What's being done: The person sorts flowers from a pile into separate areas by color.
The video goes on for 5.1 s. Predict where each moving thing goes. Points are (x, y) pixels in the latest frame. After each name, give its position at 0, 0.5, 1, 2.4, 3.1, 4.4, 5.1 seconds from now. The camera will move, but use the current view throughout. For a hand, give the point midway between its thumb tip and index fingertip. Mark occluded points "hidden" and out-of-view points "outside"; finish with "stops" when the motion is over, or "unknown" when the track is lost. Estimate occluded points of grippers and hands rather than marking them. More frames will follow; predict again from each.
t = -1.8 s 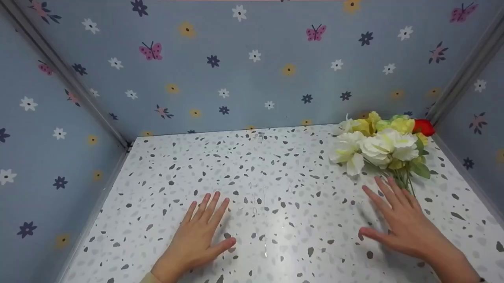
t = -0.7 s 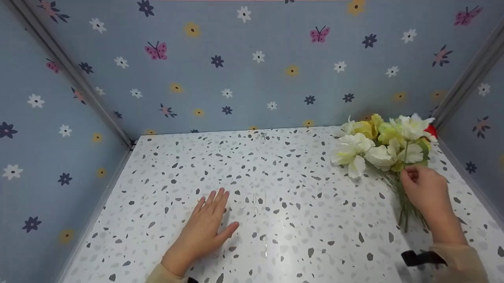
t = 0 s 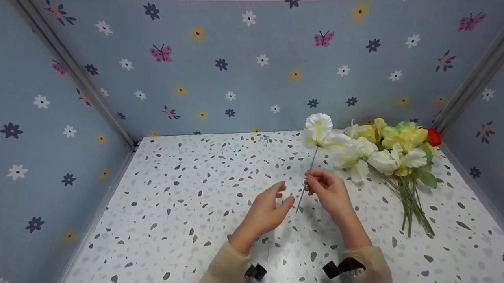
white flower with thin stem: (319, 138) (314, 141) (315, 140) (147, 156) stops
white flower with thin stem: (396, 162) (396, 162) (396, 162) (396, 162) (392, 161) (362, 137) (313, 157)
left hand: (283, 185) (290, 199) (286, 199) (130, 196) (123, 204) (255, 183) (288, 212)
right hand: (301, 173) (295, 174) (297, 173) (401, 185) (401, 185) (338, 162) (293, 181)

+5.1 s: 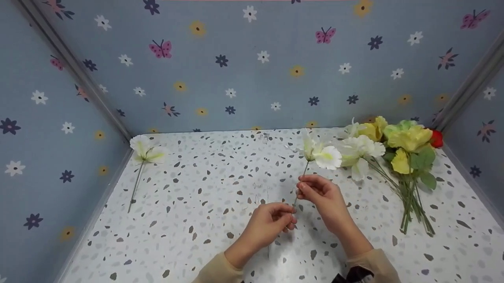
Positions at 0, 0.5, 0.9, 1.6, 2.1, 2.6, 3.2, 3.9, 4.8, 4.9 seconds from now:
white flower with thin stem: (315, 154) (311, 152) (312, 152) (190, 111) (144, 133) (149, 146) (152, 146) (155, 147) stops
yellow flower with thin stem: (410, 140) (410, 140) (410, 140) (410, 140) (410, 140) (416, 142) (421, 143) (443, 132) (339, 122) (329, 125)
left hand: (288, 210) (289, 212) (287, 211) (181, 167) (140, 177) (132, 188) (133, 193) (140, 180) (276, 193) (283, 197)
right hand: (294, 179) (292, 180) (293, 181) (394, 172) (407, 184) (405, 185) (408, 185) (417, 177) (317, 171) (308, 175)

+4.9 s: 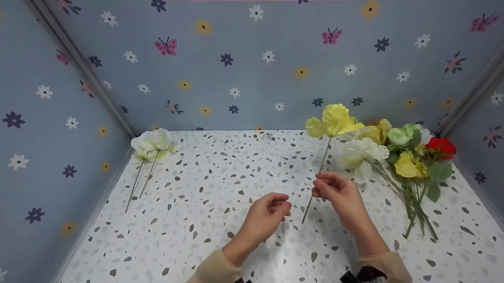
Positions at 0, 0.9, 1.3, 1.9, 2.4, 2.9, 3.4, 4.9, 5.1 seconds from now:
yellow flower with thin stem: (333, 126) (321, 129) (317, 130) (241, 108) (207, 129) (210, 136) stops
white flower with thin stem: (368, 151) (368, 151) (368, 151) (368, 151) (368, 151) (368, 151) (368, 151) (397, 116) (419, 121)
left hand: (285, 198) (291, 212) (287, 211) (224, 175) (194, 180) (191, 185) (193, 189) (192, 191) (197, 188)
right hand: (310, 176) (296, 183) (294, 185) (358, 171) (401, 186) (396, 192) (398, 193) (384, 175) (374, 171)

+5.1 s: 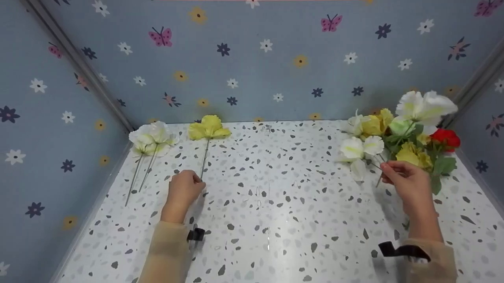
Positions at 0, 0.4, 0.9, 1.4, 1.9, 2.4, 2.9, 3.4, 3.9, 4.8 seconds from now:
white flower with thin stem: (421, 110) (371, 111) (311, 121) (313, 125) (319, 129) (263, 102) (171, 92) (162, 120) (158, 122) (158, 122)
left hand: (196, 181) (257, 181) (288, 198) (290, 203) (284, 197) (233, 166) (164, 152) (144, 158) (140, 168) (147, 162)
right hand: (374, 161) (337, 160) (291, 179) (292, 177) (290, 180) (345, 166) (386, 173) (388, 176) stops

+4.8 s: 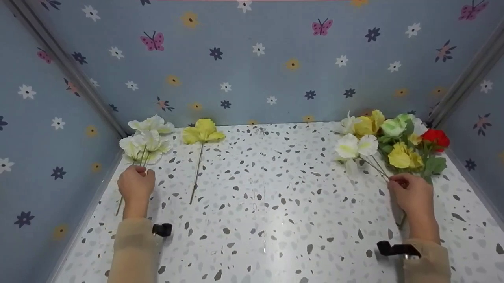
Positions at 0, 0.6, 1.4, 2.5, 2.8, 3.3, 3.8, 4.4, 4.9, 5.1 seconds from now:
white flower with thin stem: (356, 150) (382, 118) (332, 121) (316, 136) (314, 136) (322, 138) (308, 124) (180, 101) (127, 125) (132, 139)
left hand: (141, 167) (195, 156) (277, 186) (296, 206) (295, 204) (292, 202) (262, 180) (162, 161) (125, 179) (127, 185)
right hand: (384, 175) (380, 156) (313, 167) (299, 173) (298, 174) (299, 173) (322, 172) (411, 180) (412, 185) (411, 185)

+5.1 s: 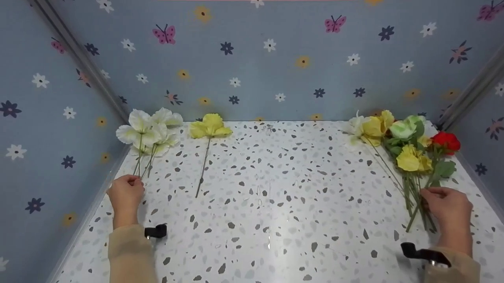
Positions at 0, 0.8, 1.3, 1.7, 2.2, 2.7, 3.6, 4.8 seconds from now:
white flower with thin stem: (141, 130) (144, 134) (149, 140) stops
red rose with leafy stem: (445, 145) (445, 145) (445, 144) (447, 144) (455, 111) (351, 104) (314, 106) (270, 105)
left hand: (134, 176) (130, 185) (123, 195) (128, 188) (174, 151) (259, 173) (292, 208) (256, 179)
right hand: (419, 187) (419, 187) (418, 187) (420, 184) (409, 158) (328, 163) (295, 176) (371, 162)

